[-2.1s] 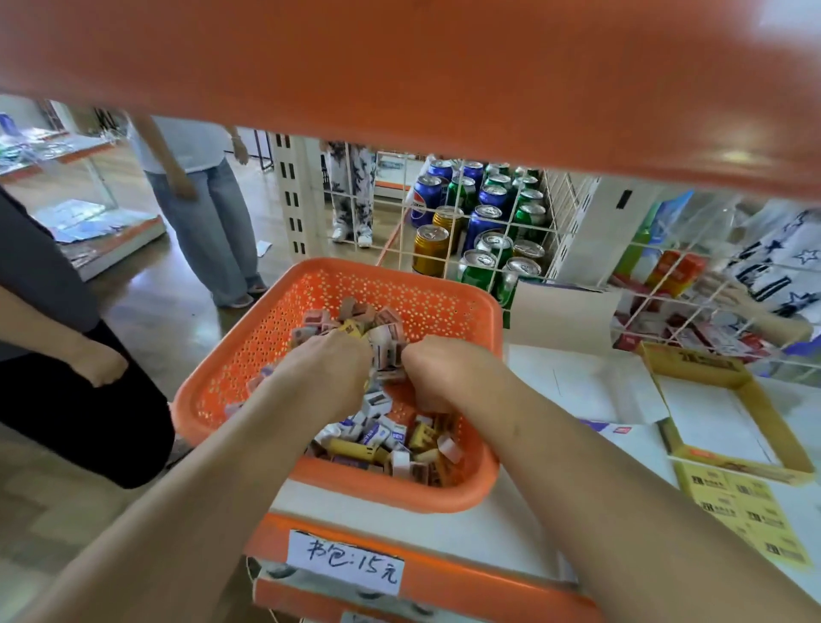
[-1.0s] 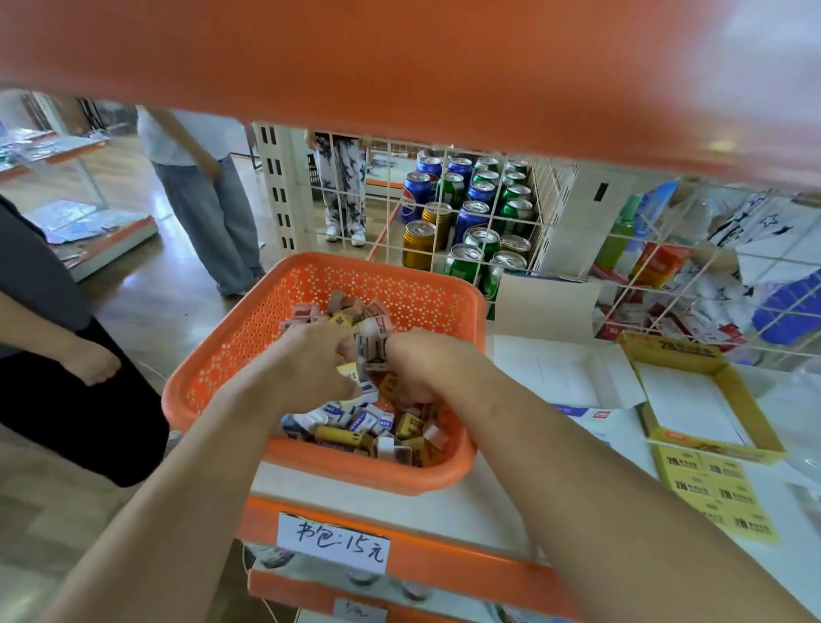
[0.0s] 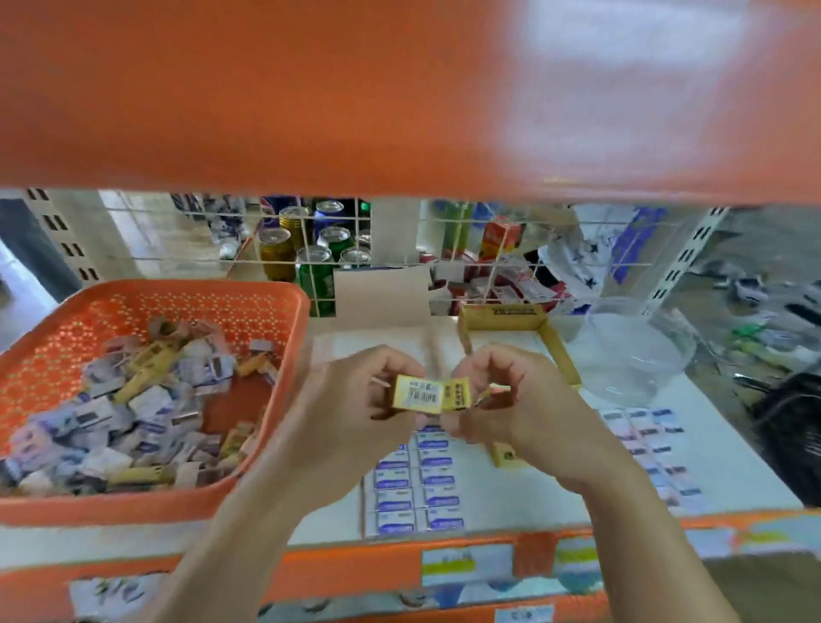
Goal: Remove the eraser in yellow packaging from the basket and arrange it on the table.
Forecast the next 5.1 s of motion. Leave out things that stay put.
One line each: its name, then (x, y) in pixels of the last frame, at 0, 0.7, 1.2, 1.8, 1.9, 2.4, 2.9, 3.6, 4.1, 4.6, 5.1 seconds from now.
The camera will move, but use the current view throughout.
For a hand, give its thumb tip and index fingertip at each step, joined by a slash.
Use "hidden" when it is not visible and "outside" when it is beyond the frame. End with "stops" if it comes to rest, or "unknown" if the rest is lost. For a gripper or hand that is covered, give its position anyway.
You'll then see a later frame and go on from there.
yellow 2B eraser: (417, 394) (531, 495) (516, 485) (518, 478) (518, 477) (517, 477) (517, 477) hidden hidden hidden hidden
yellow 2B eraser: (454, 394) (575, 480) (578, 487) (569, 475) (568, 475) (566, 475) (567, 474) hidden hidden hidden (565, 475)
left hand: (421, 420)/(427, 389) (536, 470)/(538, 499) (540, 481)/(527, 455) (552, 473)/(525, 429) (550, 473)/(526, 436) (549, 478)/(525, 442) (549, 476)/(526, 440) (251, 398)/(255, 379) (153, 390)/(162, 369) (170, 376)/(169, 379) (166, 385)/(169, 358)
right hand: (442, 431)/(464, 400) (575, 496)/(577, 471) (579, 488)/(583, 469) (570, 470)/(555, 447) (571, 469)/(554, 448) (571, 467)/(550, 444) (567, 473)/(551, 443) (307, 361)/(289, 321) (224, 354)/(221, 351) (245, 367)/(241, 360) (211, 357)/(218, 337)

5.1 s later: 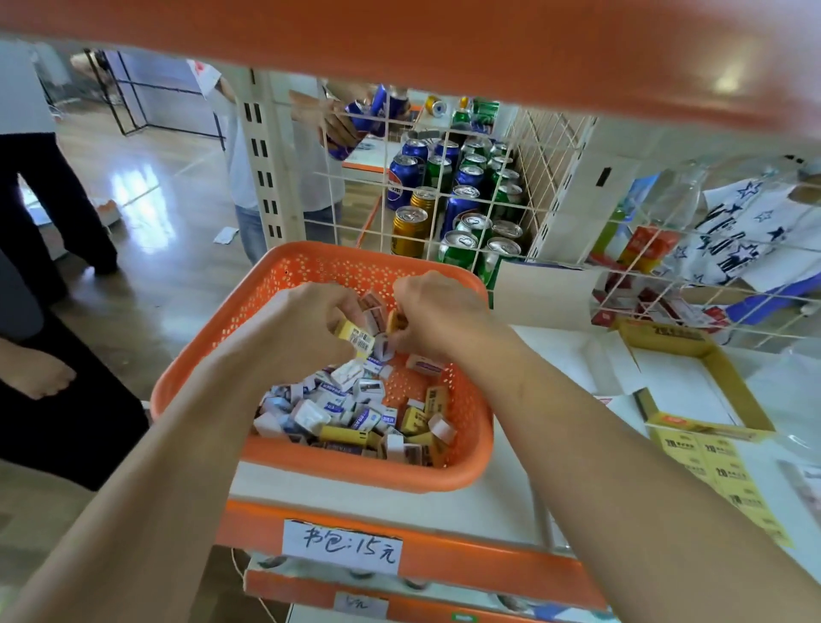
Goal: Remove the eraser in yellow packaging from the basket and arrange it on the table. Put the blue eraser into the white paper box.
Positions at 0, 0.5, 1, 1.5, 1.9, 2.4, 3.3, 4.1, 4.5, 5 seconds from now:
yellow 2B eraser: (355, 338) (584, 387) (726, 531) (706, 536) (716, 545) (714, 552) (706, 546) stops
yellow 2B eraser: (395, 321) (621, 394) (778, 531) (788, 529) (816, 545) (789, 551) (763, 556) stops
left hand: (355, 352)/(365, 327) (626, 392)/(611, 410) (759, 558)/(798, 536) (737, 551)/(768, 538) (749, 567)/(781, 554) (738, 557)/(772, 558) (747, 550)/(738, 515) (739, 497)/(712, 445) (524, 410)/(500, 386) (313, 407)/(322, 405)
right hand: (392, 331)/(401, 312) (618, 423)/(615, 397) (800, 560)/(801, 538) (814, 547)/(780, 496) (802, 551)/(815, 535) (810, 558)/(818, 543) (782, 558)/(783, 529) (765, 497)/(753, 468) (557, 391)/(534, 353) (407, 423)/(414, 414)

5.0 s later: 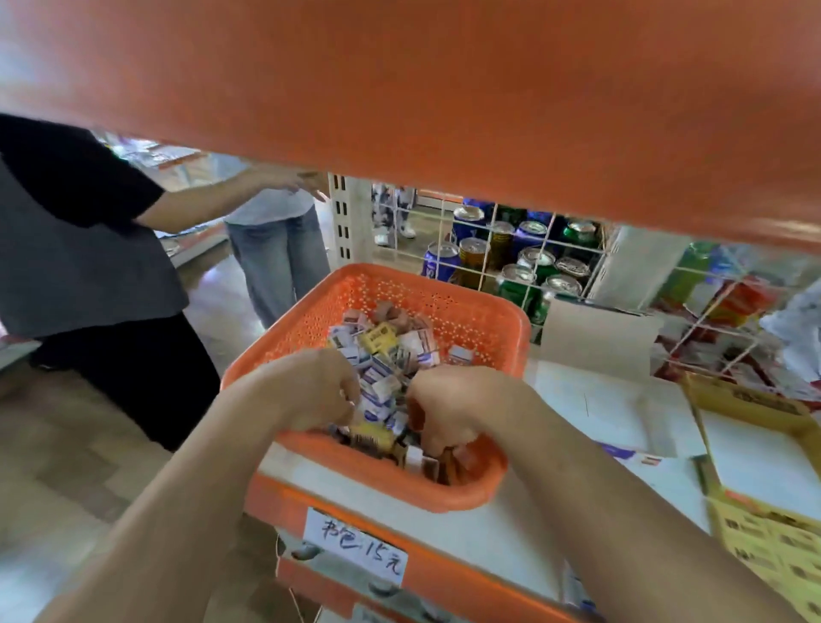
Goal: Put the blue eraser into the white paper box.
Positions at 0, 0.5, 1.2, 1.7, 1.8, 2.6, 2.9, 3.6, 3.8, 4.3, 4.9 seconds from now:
yellow 2B eraser: hidden (380, 384) (484, 376) (773, 548) (777, 550) (770, 531) (779, 531) (766, 527) (775, 526) (764, 524) (754, 522)
yellow 2B eraser: hidden (429, 395) (539, 385) outside outside (810, 545) stops
left hand: (349, 410)/(358, 410) (380, 384)/(400, 374) (481, 381)/(482, 385) (747, 502)/(713, 535) (755, 508)/(749, 547) (786, 536)/(769, 505) (770, 497)/(758, 488) (782, 525)/(757, 501) (785, 520)/(766, 501) (776, 525)/(751, 506) (693, 442)/(666, 392)
right hand: (430, 440)/(438, 433) (432, 364)/(406, 374) (535, 383)/(535, 376) outside outside (820, 541)/(813, 521) outside/(807, 519) outside/(803, 518) outside/(807, 520) outside/(798, 521) (727, 451)/(715, 395)

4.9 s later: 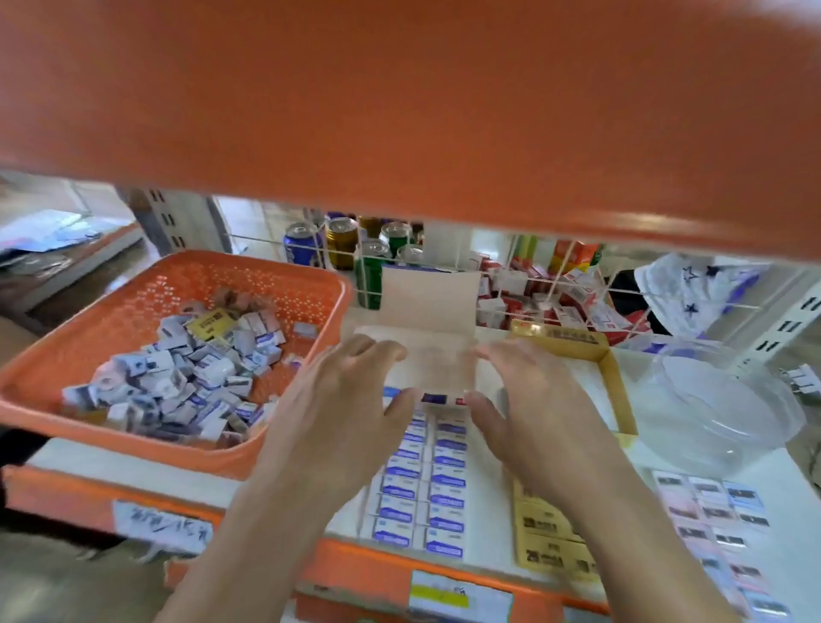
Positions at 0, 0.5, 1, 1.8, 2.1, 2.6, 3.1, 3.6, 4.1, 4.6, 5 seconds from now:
blue and white eraser: hidden hidden hidden (362, 415) (362, 415) (378, 434) (395, 454) (385, 415) (394, 408) (399, 417) (402, 413)
blue and white eraser: hidden hidden hidden hidden hidden (230, 317) (452, 430) (438, 430) (444, 421) stops
left hand: (424, 373)/(415, 334) (156, 403)/(173, 361) (159, 416)/(177, 394) (191, 426)/(165, 441) (188, 432)/(172, 440) (201, 370)/(199, 371) (414, 466)/(424, 431) (395, 423)/(403, 400) (417, 387)/(376, 411) (399, 418)/(404, 401) (407, 408)/(412, 385)
right hand: (459, 377)/(459, 330) (217, 394)/(226, 389) (222, 408)/(194, 405) (233, 384)/(224, 377) (229, 381)/(222, 375) (232, 316)/(224, 296) (444, 432)/(434, 404) (437, 427)/(439, 422) (447, 418)/(443, 406) (457, 422)/(443, 395) (454, 423)/(440, 396)

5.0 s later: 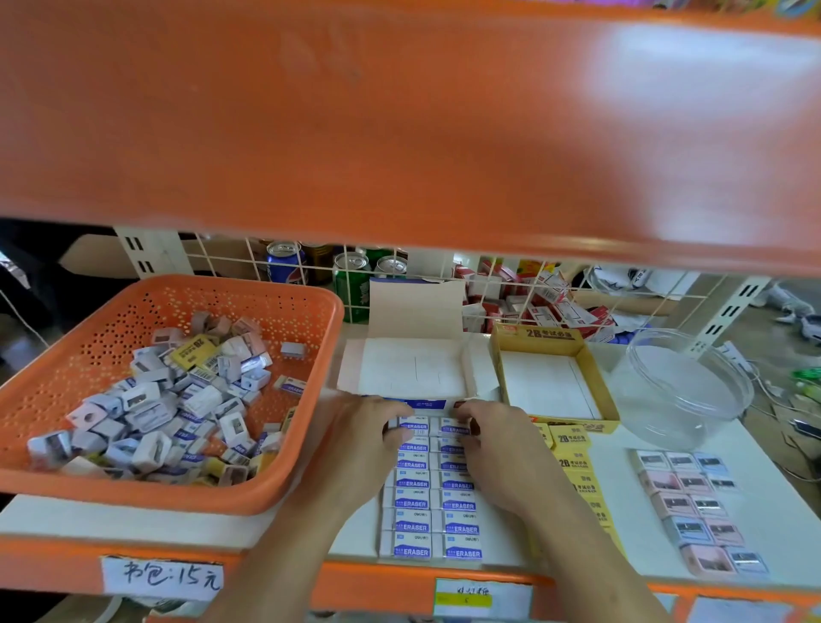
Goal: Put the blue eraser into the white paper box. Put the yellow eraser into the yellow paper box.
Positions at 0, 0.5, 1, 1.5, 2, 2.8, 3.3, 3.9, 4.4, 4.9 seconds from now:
yellow 2B eraser: hidden hidden hidden hidden hidden hidden hidden (224, 392) (265, 376) (341, 377)
left hand: (421, 418)/(423, 395) (419, 422)/(420, 397) (435, 407)/(437, 376) (177, 437)/(189, 416) (175, 424)/(200, 400) (171, 449)/(193, 417) (172, 454)/(181, 451) (182, 443)/(196, 444) unknown
right hand: (467, 428)/(449, 403) (470, 428)/(449, 401) (461, 395)/(453, 366) (250, 410)/(246, 417) (233, 439)/(233, 443) (217, 456)/(216, 438) (227, 455)/(208, 439) (222, 401)/(195, 398) (276, 370)/(252, 359) (346, 371)/(331, 365)

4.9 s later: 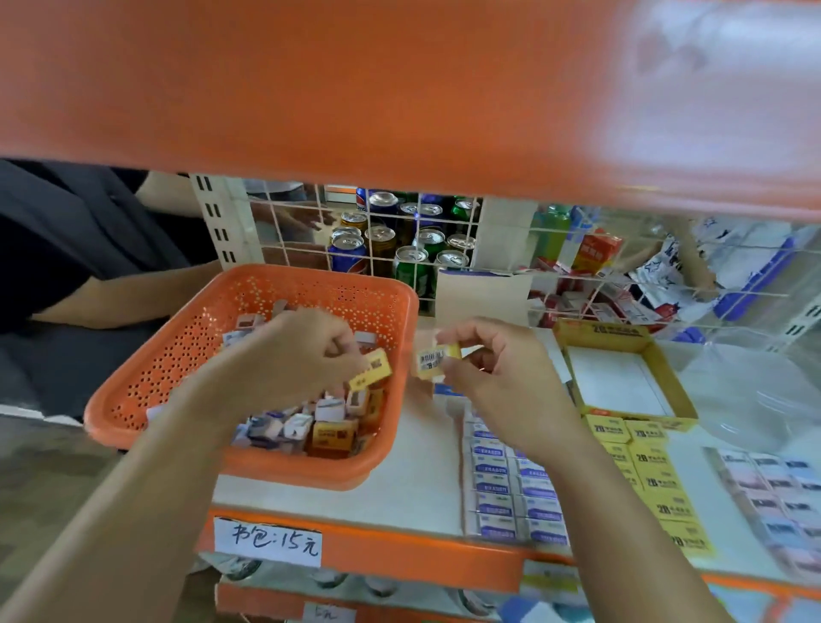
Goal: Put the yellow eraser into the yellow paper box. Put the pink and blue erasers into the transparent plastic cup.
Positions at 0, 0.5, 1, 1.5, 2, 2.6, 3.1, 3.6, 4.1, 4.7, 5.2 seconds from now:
yellow 2B eraser: (369, 370) (530, 395) (563, 421) (626, 447) (631, 454) (628, 456) (628, 454) (619, 452) (616, 448) (613, 447) hidden
yellow 2B eraser: (437, 361) (553, 410) (617, 430) (668, 453) (671, 462) (675, 463) (697, 460) (676, 468) (669, 456) (657, 453) hidden
left hand: (368, 363)/(356, 377) (516, 387)/(549, 363) (564, 421)/(576, 395) (625, 452)/(618, 431) (628, 450)/(620, 433) (626, 464)/(619, 441) (631, 453)/(623, 436) (634, 451)/(622, 400) (637, 452)/(620, 400) (634, 453)/(613, 400) (618, 395)/(595, 349)
right hand: (440, 356)/(431, 349) (551, 417)/(546, 396) (619, 430)/(617, 424) (679, 436)/(676, 449) (674, 451)/(683, 455) (682, 478)/(689, 470) (691, 463)/(685, 451) (666, 459)/(710, 461) (657, 465)/(666, 427) (644, 461)/(638, 420) (600, 403)/(589, 373)

